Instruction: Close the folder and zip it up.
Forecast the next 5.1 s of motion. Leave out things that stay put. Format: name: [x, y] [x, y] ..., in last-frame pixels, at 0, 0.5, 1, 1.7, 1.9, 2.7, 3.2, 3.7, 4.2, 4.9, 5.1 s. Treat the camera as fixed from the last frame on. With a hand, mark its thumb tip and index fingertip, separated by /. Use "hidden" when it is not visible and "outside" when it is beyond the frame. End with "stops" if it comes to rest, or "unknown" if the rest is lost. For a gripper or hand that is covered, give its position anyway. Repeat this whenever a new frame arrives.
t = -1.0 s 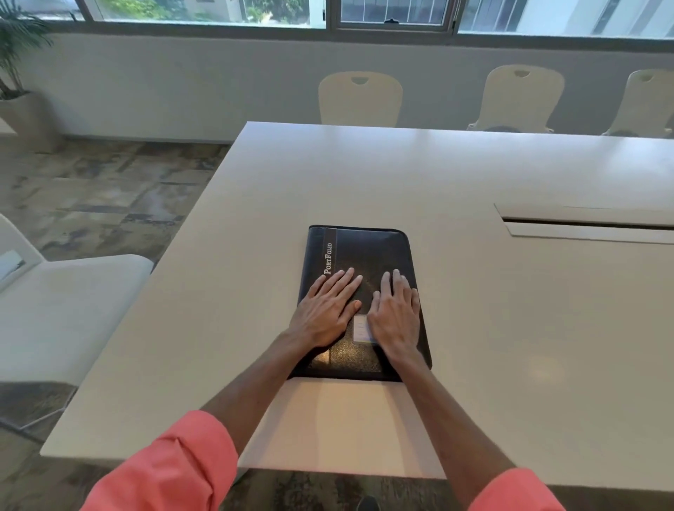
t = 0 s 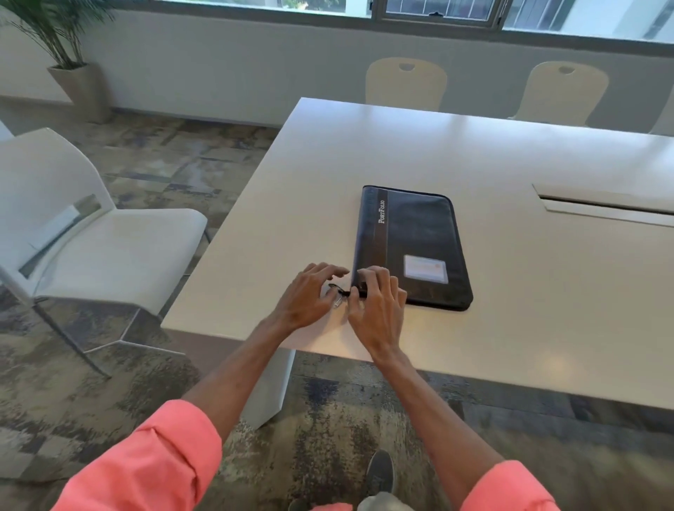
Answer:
left hand: [333, 288]/[344, 271] [332, 288]/[342, 284] [336, 294]/[352, 279] [337, 295]/[359, 279] [336, 294]/[359, 280] [446, 307]/[453, 271] [443, 304]/[450, 275] [441, 306]/[449, 280] [449, 304]/[451, 279] [446, 238]/[438, 248] [416, 219]/[404, 197]
right hand: [354, 290]/[360, 278] [342, 300]/[351, 304] [353, 297]/[358, 306] [405, 304]/[408, 310] [434, 309]/[439, 314] [463, 310]/[467, 316] [480, 304]/[486, 309] [481, 277]/[487, 286] [475, 253]/[482, 258] [472, 231]/[478, 236] [471, 231]/[477, 236]

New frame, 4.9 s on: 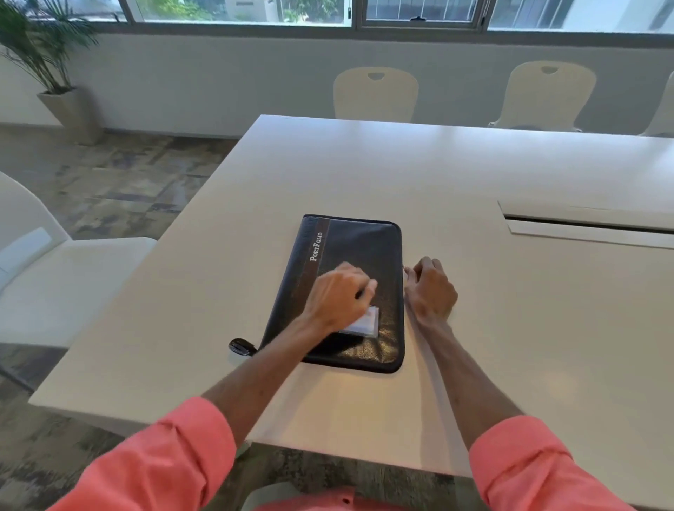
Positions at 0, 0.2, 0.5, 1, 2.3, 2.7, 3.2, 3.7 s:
left hand: [372, 282]/[367, 291] [346, 256]/[334, 230] [336, 257]/[314, 235] [334, 257]/[314, 235] [331, 260]/[316, 233] [318, 256]/[315, 231] stops
right hand: [411, 268]/[420, 272] [411, 267]/[419, 272] [411, 262]/[419, 266] [408, 234]/[415, 239] [354, 211]/[359, 215] [322, 206]/[328, 209] [309, 206]/[314, 209] [348, 241]/[353, 221]

